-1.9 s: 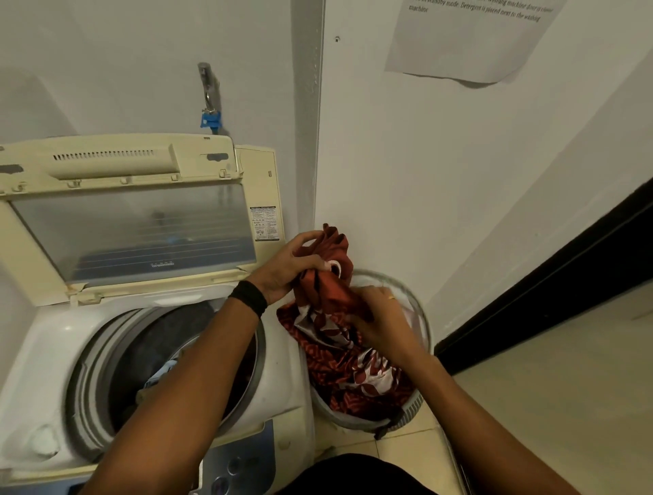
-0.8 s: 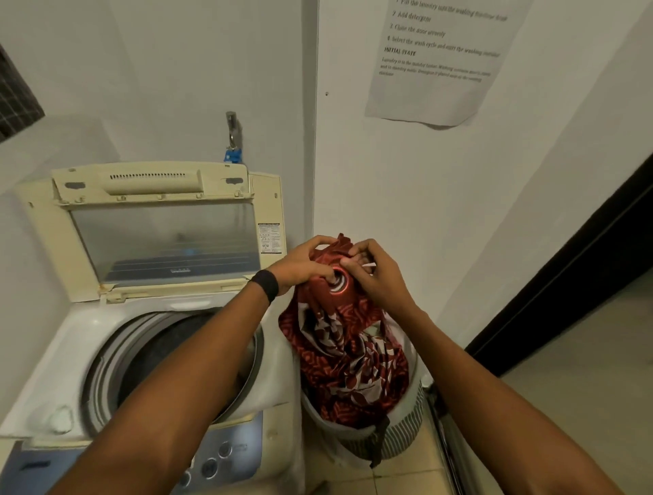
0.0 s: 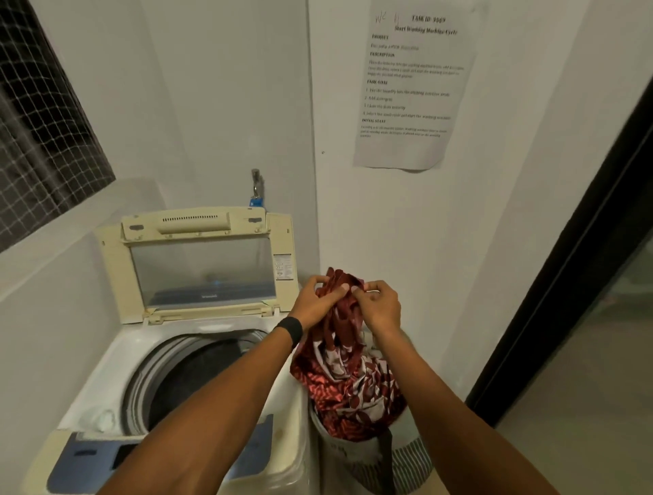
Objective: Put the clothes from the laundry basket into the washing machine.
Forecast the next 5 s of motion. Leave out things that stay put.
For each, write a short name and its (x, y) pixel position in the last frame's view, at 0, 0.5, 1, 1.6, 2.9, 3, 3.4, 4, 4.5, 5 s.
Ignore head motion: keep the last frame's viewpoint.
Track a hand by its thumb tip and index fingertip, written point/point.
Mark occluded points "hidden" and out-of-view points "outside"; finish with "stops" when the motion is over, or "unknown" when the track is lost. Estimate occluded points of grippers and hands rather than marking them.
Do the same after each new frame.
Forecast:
red patterned curtain: (347, 362) (333, 363) (338, 308) (373, 331) (354, 313) (353, 309) (348, 308) (351, 306) (368, 297) (362, 296)
left hand: (351, 286)/(333, 283) (342, 295)/(326, 281) (359, 220)/(359, 220) (310, 230)/(290, 213) (330, 244)/(321, 227) (347, 246)/(335, 215) (355, 233)/(337, 215) (332, 221)/(318, 208) (351, 248)/(342, 197) (346, 200)/(344, 195)
right hand: (354, 285)/(361, 290) (361, 285)/(346, 280) (311, 316)/(338, 295) (361, 279)/(371, 262) (368, 238)/(386, 217) (361, 228)/(380, 208) (345, 247)/(345, 210) (367, 288)/(363, 281) (375, 208)/(374, 194) (364, 205)/(367, 178)

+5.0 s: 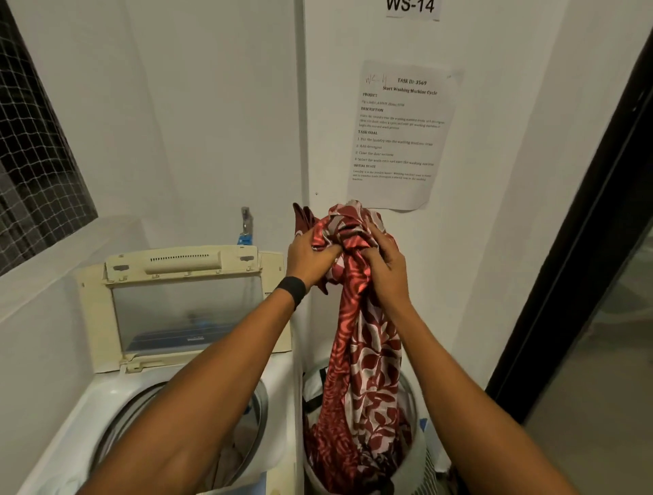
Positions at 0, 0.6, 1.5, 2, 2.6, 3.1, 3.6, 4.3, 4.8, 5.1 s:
red patterned curtain: (362, 337) (351, 322) (350, 304) (350, 303) (350, 306) (343, 299) (357, 274) (348, 278) (346, 273) (359, 241)
left hand: (343, 241)/(341, 236) (320, 241)/(316, 238) (331, 223)/(306, 218) (320, 251)/(319, 247) (346, 237)/(335, 228) (328, 221)/(306, 214) (368, 257)/(350, 242) (330, 226)/(313, 222) (335, 215)/(319, 215) (331, 230)/(311, 224)
right hand: (361, 246)/(364, 220) (385, 280)/(376, 262) (341, 296)/(379, 272) (395, 232)/(397, 214) (365, 222)/(356, 215) (354, 305)/(356, 299) (379, 230)/(380, 201) (360, 265)/(358, 237) (343, 337)/(349, 324) (389, 245)/(384, 241)

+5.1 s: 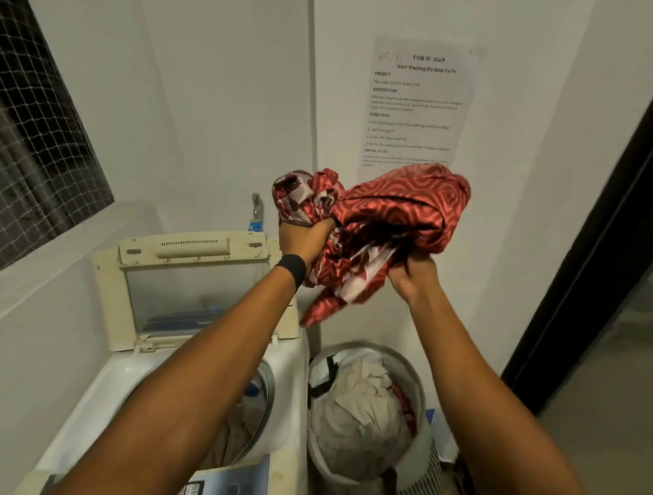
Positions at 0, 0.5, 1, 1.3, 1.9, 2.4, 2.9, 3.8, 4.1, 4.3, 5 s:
red patterned curtain: (367, 230) (279, 255) (212, 333) (207, 371) (206, 418) stops
large beige cloth: (359, 416) (359, 416) (359, 416) (359, 416) (359, 416) (359, 416) (375, 343) (382, 314) (380, 298) (362, 293) (313, 328)
left hand: (338, 218)/(318, 212) (272, 275)/(239, 260) (204, 348)/(155, 346) (187, 386)/(178, 377) (207, 364)/(206, 352) (309, 346)/(313, 339) (354, 376)/(359, 372) (350, 350)/(355, 349) (360, 321)/(365, 317) (364, 319)/(366, 304) (367, 314)/(360, 323)
right hand: (399, 235)/(393, 231) (294, 253)/(284, 251) (217, 321)/(212, 317) (204, 355)/(206, 348) (211, 381)/(222, 365) (330, 357)/(333, 346) (377, 389)/(380, 394) (372, 356)/(378, 361) (375, 362)/(380, 361) (385, 336)/(382, 344) (383, 333)/(399, 324)

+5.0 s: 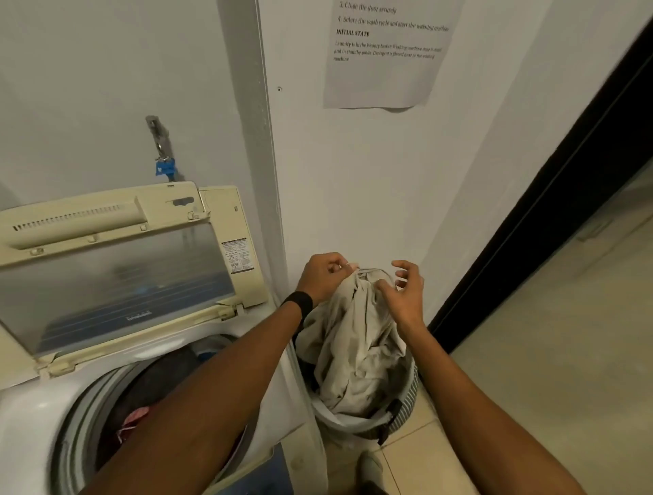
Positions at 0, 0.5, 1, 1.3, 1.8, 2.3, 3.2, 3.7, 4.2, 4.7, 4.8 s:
large beige cloth: (352, 342) (359, 333) (380, 329) (382, 329) (384, 323) (384, 319) (378, 324) (377, 323) (370, 312) stops
left hand: (355, 265)/(347, 276) (352, 257)/(360, 236) (375, 221)/(357, 244) (389, 199)/(373, 222) (365, 212)/(356, 228) (344, 220)/(347, 227) (341, 214)/(354, 226) (366, 207)/(357, 208) (358, 218)/(344, 224) (355, 206)/(353, 210) (353, 211)/(347, 216)
right hand: (376, 281)/(390, 267) (379, 247)/(371, 255) (406, 222)/(431, 209) (389, 214)/(382, 201) (400, 194)/(399, 202) (403, 196)/(397, 198) (382, 222)/(374, 188) (379, 198)/(374, 204) (406, 178)/(394, 177) (354, 214)/(344, 181) (365, 211)/(354, 192)

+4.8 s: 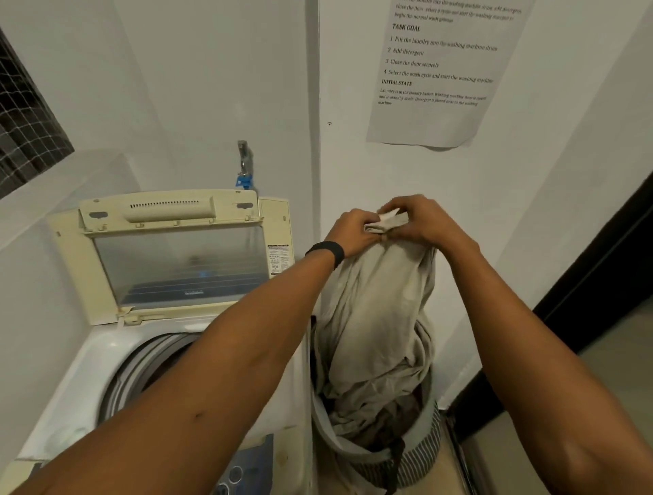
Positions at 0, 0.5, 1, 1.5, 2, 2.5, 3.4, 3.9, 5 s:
large beige cloth: (375, 327) (379, 326) (385, 330) (390, 320) (390, 323) (404, 325) (382, 325) (375, 338) (382, 333)
left hand: (382, 235)/(375, 238) (383, 221)/(375, 234) (369, 241)/(371, 244) (379, 234)/(380, 243) (394, 207)/(387, 217) (383, 231)/(363, 257) (393, 235)/(363, 251) (381, 246)/(357, 257) (349, 251)/(319, 259)
right hand: (389, 235)/(383, 216) (383, 244)/(385, 189) (428, 218)/(413, 216) (438, 201)/(426, 195) (388, 242)/(407, 177) (463, 181)/(443, 184) (462, 178)/(444, 189) (390, 252)/(384, 243) (426, 235)/(422, 248)

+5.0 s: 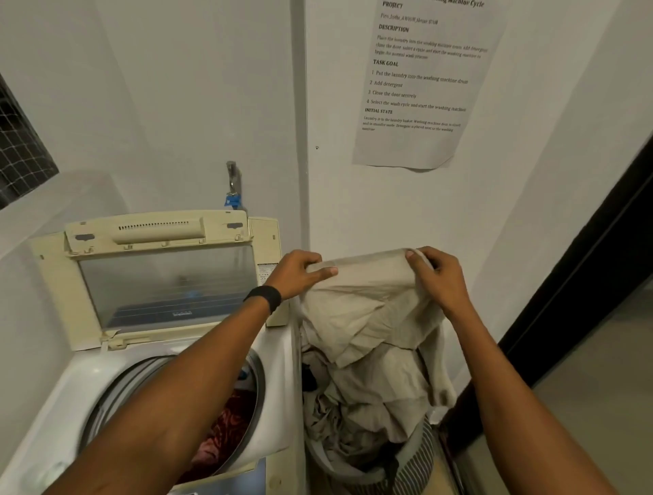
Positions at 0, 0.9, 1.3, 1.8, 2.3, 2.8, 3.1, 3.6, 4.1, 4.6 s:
large beige cloth: (372, 347) (366, 358) (368, 356) (362, 357) (365, 362) (367, 351) stops
left hand: (338, 268)/(309, 276) (348, 245)/(367, 260) (341, 227)/(336, 250) (349, 239)/(351, 262) (378, 266)/(367, 276) (369, 238)/(377, 246) (366, 230)/(358, 253) (383, 265)/(368, 274) (339, 234)/(348, 242) (362, 226)/(361, 246)
right hand: (411, 251)/(407, 263) (365, 263)/(356, 263) (382, 275)/(395, 295) (362, 273)/(370, 283) (375, 251)/(379, 265) (381, 256)/(376, 259) (377, 260)/(380, 261) (387, 234)/(389, 239) (386, 268)/(388, 284) (370, 253)/(376, 257)

